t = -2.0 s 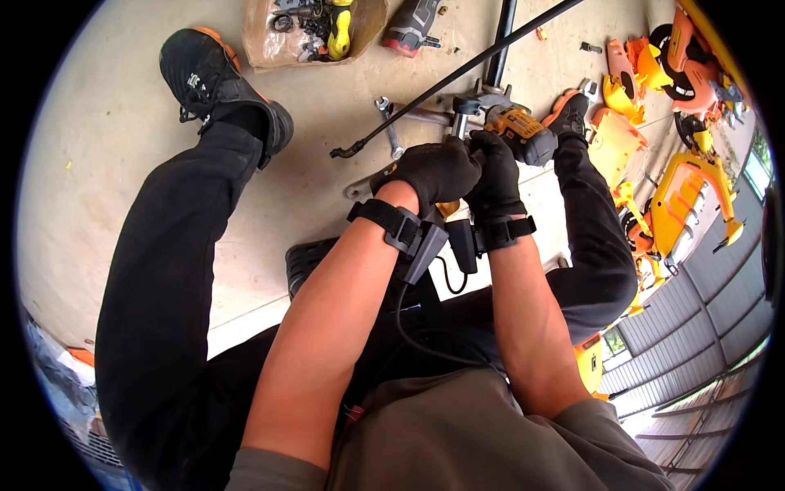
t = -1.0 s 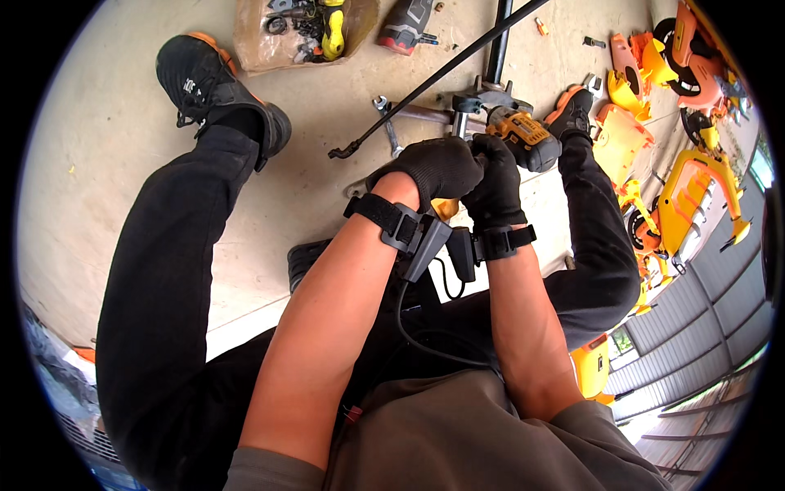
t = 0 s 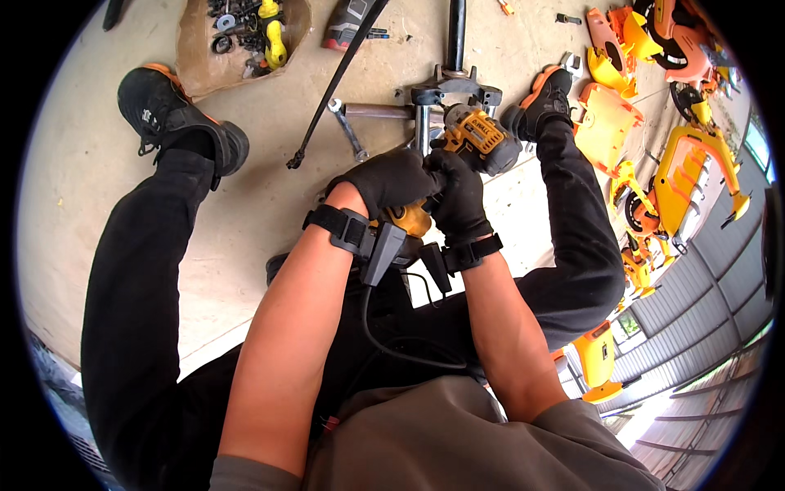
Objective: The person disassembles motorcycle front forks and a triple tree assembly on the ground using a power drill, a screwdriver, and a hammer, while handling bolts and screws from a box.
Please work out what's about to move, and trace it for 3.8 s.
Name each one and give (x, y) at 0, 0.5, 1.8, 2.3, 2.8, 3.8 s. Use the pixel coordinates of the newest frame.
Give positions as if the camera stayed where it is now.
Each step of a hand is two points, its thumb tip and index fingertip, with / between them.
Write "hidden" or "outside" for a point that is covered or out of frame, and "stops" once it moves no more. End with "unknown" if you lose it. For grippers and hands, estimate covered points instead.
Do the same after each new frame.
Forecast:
yellow and black cordless impact drill: (476, 139) (473, 127) (475, 135) (478, 136) (487, 156) (502, 183)
motorcycle front fork assembly: (446, 101) (446, 101) (446, 101) (446, 101) (446, 101) (464, 95)
left hand: (440, 184)/(422, 177) (426, 140)/(408, 135) (425, 161)/(403, 160) (430, 166)/(407, 161) (436, 188)/(411, 183) (425, 91)/(414, 84)
right hand: (430, 169)/(425, 162) (402, 141)/(408, 127) (404, 158)/(418, 143) (403, 166)/(420, 149) (413, 193)/(428, 166) (480, 174)/(481, 171)

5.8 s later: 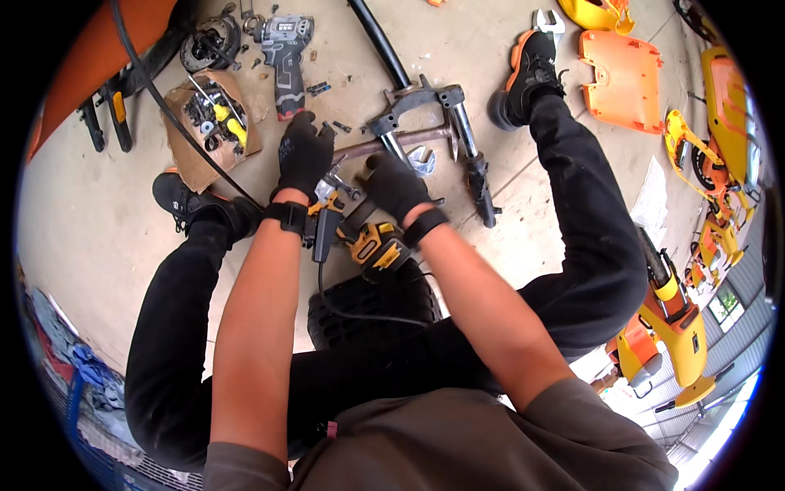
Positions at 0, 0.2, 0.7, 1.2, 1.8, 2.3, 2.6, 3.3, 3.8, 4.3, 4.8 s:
motorcycle front fork assembly: (420, 110) (406, 113) (418, 115) (423, 111) (432, 104) (436, 104) (434, 106) (440, 106) (443, 88) (439, 89) (439, 82)
left hand: (330, 130)/(322, 123) (364, 144)/(357, 141) (399, 141)/(382, 141) (401, 135)/(381, 130) (411, 103)/(411, 106) (411, 97)/(410, 105) (410, 97)/(409, 104) (409, 86)/(413, 97) (415, 70)/(408, 89) (403, 74)/(403, 78) (406, 80)/(404, 87)
right hand: (367, 155)/(381, 151) (404, 62)/(421, 55) (401, 171)/(415, 166) (403, 179)/(411, 168) (400, 169)/(409, 163) (395, 165)/(401, 161) (392, 172)/(396, 167) (405, 228)/(398, 222) (401, 213)/(404, 215) (394, 215)/(396, 216) (446, 35)/(454, 44)

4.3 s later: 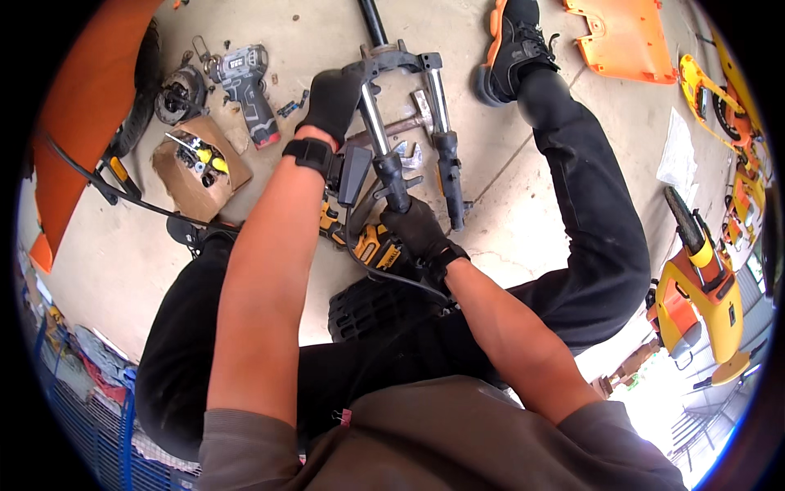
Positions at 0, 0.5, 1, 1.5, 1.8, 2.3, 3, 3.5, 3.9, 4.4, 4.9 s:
motorcycle front fork assembly: (396, 80) (394, 78) (410, 74) (527, 359) (475, 380) (466, 328) (478, 211) (542, 164) (552, 174) (525, 195) (510, 197)
left hand: (362, 71)/(366, 74) (364, 78)/(367, 84) (403, 114)/(387, 92) (491, 295)/(478, 247) (460, 288)/(450, 258) (435, 270)/(431, 253) (401, 258)/(378, 222) (407, 328)/(382, 295) (410, 371)/(389, 310) (400, 364)/(381, 327) (397, 340)/(372, 299)
right hand: (384, 215)/(389, 214) (394, 19)/(410, 25) outside unknown

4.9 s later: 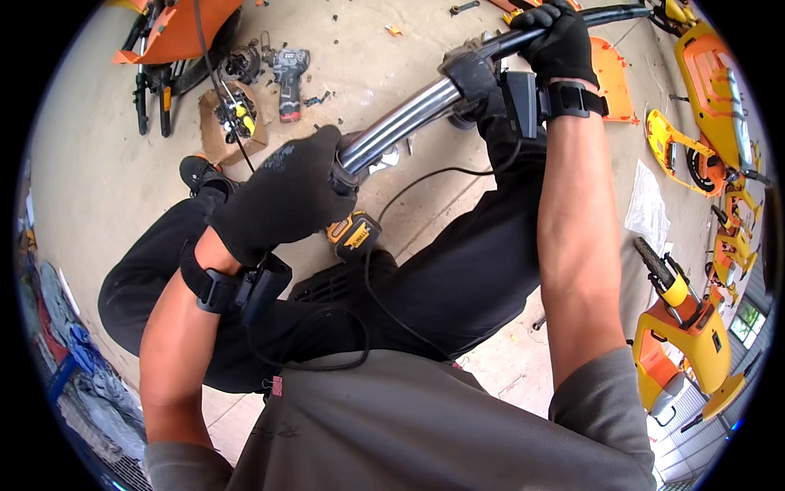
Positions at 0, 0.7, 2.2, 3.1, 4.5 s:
motorcycle front fork assembly: (442, 96) (434, 93) (409, 111) (393, 123) (394, 113)
left hand: (352, 204)/(343, 163) (358, 209)/(362, 168) (408, 163)/(400, 153) (398, 168)/(385, 161) (360, 168)/(363, 168)
right hand: outside/(556, 4) outside/(518, 2) (425, 88)/(430, 81) (382, 92)/(386, 88) (372, 158)/(374, 173)

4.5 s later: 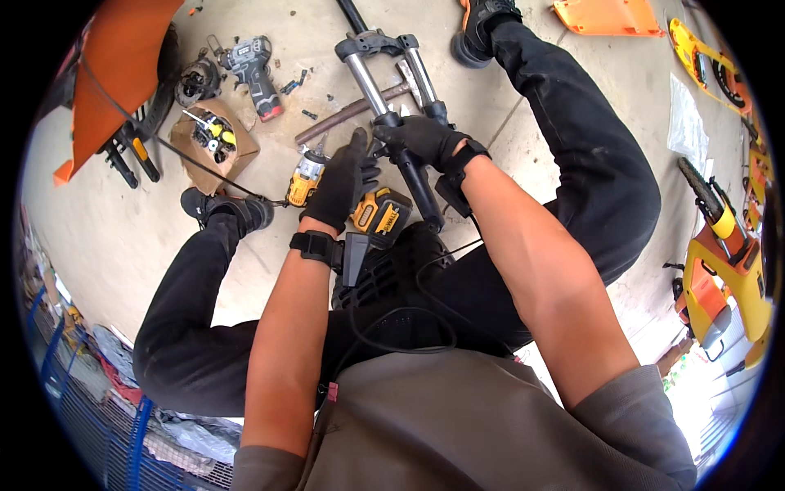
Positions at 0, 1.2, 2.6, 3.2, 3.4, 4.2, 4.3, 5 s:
motorcycle front fork assembly: (385, 74) (347, 75) (330, 62) (371, 47) (365, 52) (389, 48) stops
left hand: (365, 148)/(370, 143) (385, 178)/(394, 185) (371, 162)/(416, 159) (406, 169)/(406, 169) (427, 187)/(436, 183) (366, 177)/(365, 175) (373, 187)/(366, 171) (369, 187)/(361, 188)
right hand: (375, 133)/(384, 147) (382, 188)/(379, 189) (376, 169)/(382, 159) (429, 162)/(440, 151) (402, 167)/(418, 161) (433, 153)/(442, 144) (431, 154)/(439, 143) (384, 127)/(392, 135)

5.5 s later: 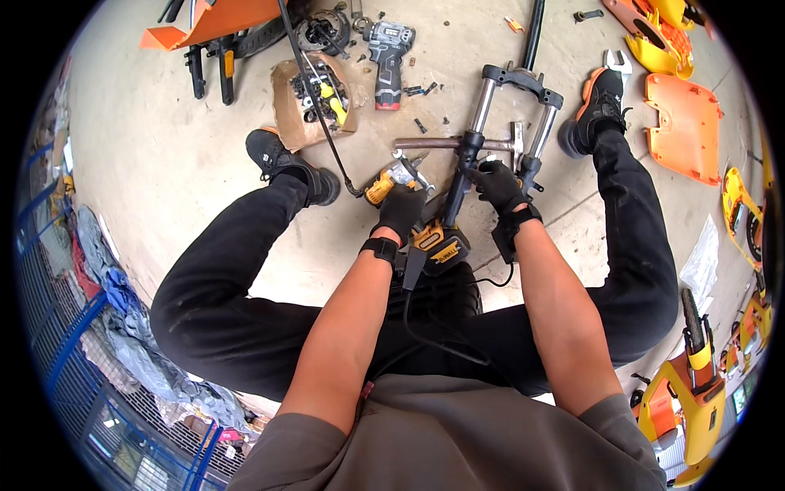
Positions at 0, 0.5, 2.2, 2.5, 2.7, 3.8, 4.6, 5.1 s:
motorcycle front fork assembly: (516, 98) (516, 98) (513, 106) (522, 102) (515, 106) (547, 123) (497, 175) (503, 170)
yellow-handled screwdriver: (331, 98) (331, 98) (593, 104) (592, 86) (584, 54) (678, 46) (603, 69) (658, 236)
left hand: (416, 198)/(418, 200) (371, 120)/(373, 119) (472, 164)/(459, 153) (481, 167)/(468, 155) (475, 124)/(458, 114) (541, 183)/(533, 128) (483, 245)/(469, 120) (618, 269)/(629, 184)
right hand: (465, 170)/(474, 175) (469, 164)/(480, 175) (602, 108)/(607, 105) (583, 100)/(588, 115) (565, 69)/(567, 78) (688, 49)/(647, 21) (543, 261)/(544, 197) (618, 286)/(603, 244)

